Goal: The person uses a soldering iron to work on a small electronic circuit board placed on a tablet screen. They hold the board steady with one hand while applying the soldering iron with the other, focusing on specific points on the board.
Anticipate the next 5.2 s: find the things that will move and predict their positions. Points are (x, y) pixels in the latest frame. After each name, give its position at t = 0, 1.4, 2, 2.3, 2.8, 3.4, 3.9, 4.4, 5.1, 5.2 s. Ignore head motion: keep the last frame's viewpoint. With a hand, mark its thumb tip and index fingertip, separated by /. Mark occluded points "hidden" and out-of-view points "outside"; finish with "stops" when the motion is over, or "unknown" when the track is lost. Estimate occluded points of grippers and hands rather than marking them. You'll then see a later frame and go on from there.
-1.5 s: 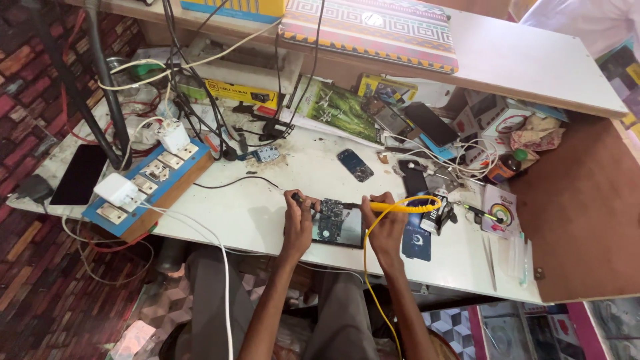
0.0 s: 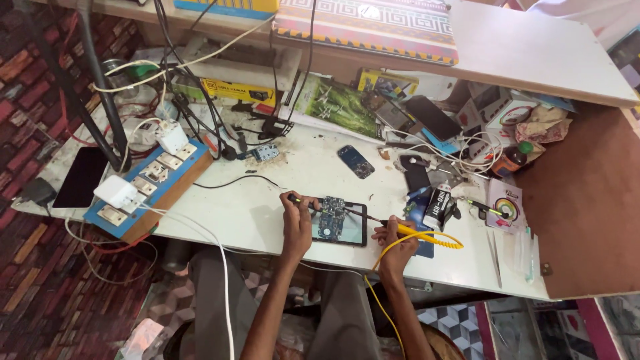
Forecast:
right hand: (394, 217)/(391, 222) (383, 218)/(384, 217) (383, 218)/(384, 217) (382, 219)/(384, 217) (377, 221)/(380, 217) (387, 220)/(392, 215) (391, 219)/(390, 221) (386, 219)/(386, 218) (378, 220)/(383, 218) (380, 219)/(383, 218)

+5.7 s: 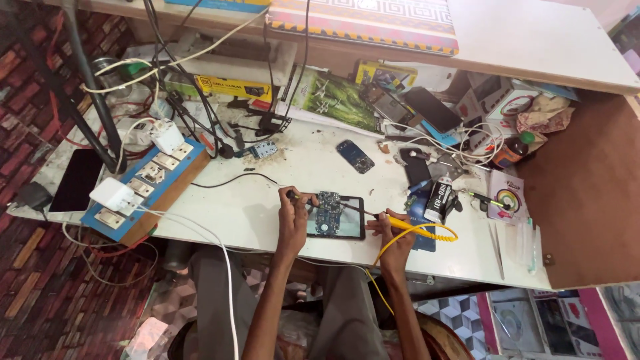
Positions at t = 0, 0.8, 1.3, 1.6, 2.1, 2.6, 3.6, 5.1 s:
yellow soldering iron: (399, 223) (404, 223) (408, 217) (406, 214) (445, 227) (528, 284) (519, 206) (621, 240)
small blue circuit board: (328, 214) (330, 214) (327, 218) (327, 218) (329, 217) (330, 217) (328, 221) (341, 221)
small black and yellow screwdriver: (293, 196) (292, 196) (291, 197) (289, 197) (289, 197) (289, 196) (289, 196) (477, 287)
left hand: (302, 195)/(300, 196) (303, 197)/(300, 195) (301, 196)/(298, 196) (299, 196)/(297, 197) (301, 198)/(297, 197) (299, 196)/(297, 196) (300, 195)/(296, 196) (477, 306)/(474, 300)
right hand: (384, 214)/(386, 211) (390, 215)/(394, 211) (399, 207)/(396, 204) (396, 205)/(393, 199) (426, 223)/(434, 213) (507, 256)/(550, 265) (522, 214)/(542, 175) (611, 256)/outside

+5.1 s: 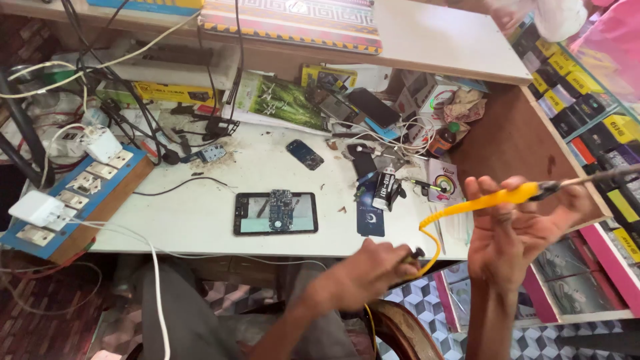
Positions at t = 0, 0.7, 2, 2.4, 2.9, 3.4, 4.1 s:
yellow soldering iron: (510, 195) (453, 194) (364, 207) (364, 207) (361, 209) stops
small blue circuit board: (281, 210) (281, 210) (281, 210) (288, 206) (284, 207) (288, 203) (291, 198)
small black and yellow screwdriver: (412, 256) hidden (240, 201) (259, 192) (248, 193) (249, 190) (250, 187)
left hand: (413, 273)/(410, 269) (359, 301)/(354, 261) (241, 198)/(251, 198) (266, 191)/(274, 196) (255, 192)/(263, 196) (257, 190)/(265, 194) (257, 187)/(266, 190)
right hand: (504, 209)/(555, 191) (431, 194)/(471, 177) (354, 201)/(348, 195) (356, 201)/(348, 198) (350, 203)/(344, 207) stops

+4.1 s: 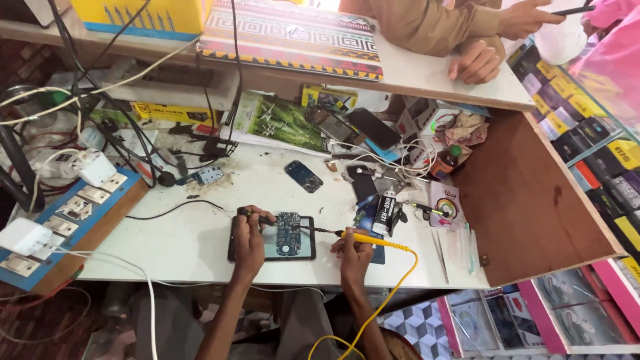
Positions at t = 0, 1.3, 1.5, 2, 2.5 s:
small blue circuit board: (288, 234) (273, 234) stops
left hand: (254, 213)/(263, 216) (253, 225)/(261, 228) stops

